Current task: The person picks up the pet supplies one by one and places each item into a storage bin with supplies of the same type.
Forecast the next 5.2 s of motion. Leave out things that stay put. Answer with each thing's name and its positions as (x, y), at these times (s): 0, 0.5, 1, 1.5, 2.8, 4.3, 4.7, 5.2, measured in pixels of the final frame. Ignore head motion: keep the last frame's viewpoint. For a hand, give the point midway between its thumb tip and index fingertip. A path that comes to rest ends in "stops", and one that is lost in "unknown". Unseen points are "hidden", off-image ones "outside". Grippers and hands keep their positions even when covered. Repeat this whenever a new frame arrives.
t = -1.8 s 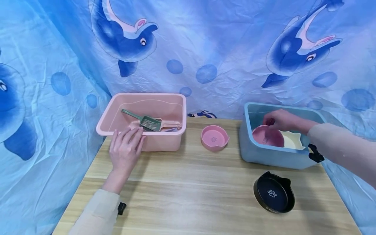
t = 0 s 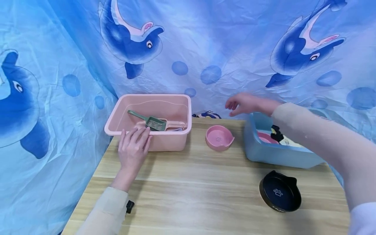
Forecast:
pink cat-ear pet bowl: (219, 138) (219, 138) (219, 138) (218, 138) (212, 141) (236, 116) (267, 112) (279, 121)
right hand: (225, 113) (207, 122) (206, 125) (210, 128) (209, 131) (235, 98) (268, 96) (279, 109)

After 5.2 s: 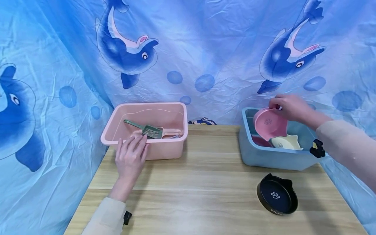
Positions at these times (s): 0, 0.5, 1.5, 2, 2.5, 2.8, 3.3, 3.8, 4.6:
pink cat-ear pet bowl: (270, 124) (271, 135) (267, 140) stops
right hand: (270, 113) (269, 124) (266, 129) (272, 125) (284, 140) (292, 158) (295, 173) (299, 182) (292, 180)

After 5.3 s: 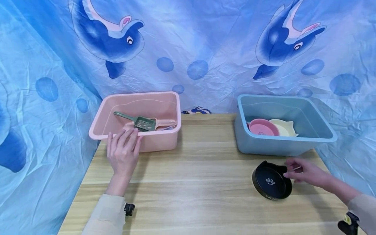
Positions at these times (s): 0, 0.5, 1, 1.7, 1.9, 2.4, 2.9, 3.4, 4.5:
black pet bowl with paw print: (271, 181) (272, 181) (272, 181) (272, 185) (273, 185) (273, 184) (272, 182) (275, 172) (293, 112)
right hand: (285, 171) (286, 176) (285, 180) (284, 177) (284, 176) (280, 171) (276, 167) (277, 158) (296, 98)

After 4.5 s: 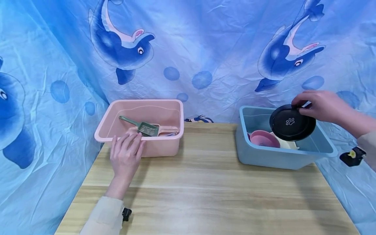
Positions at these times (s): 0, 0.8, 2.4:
black pet bowl with paw print: (292, 123) (298, 137) (291, 142)
right hand: (295, 109) (296, 126) unknown

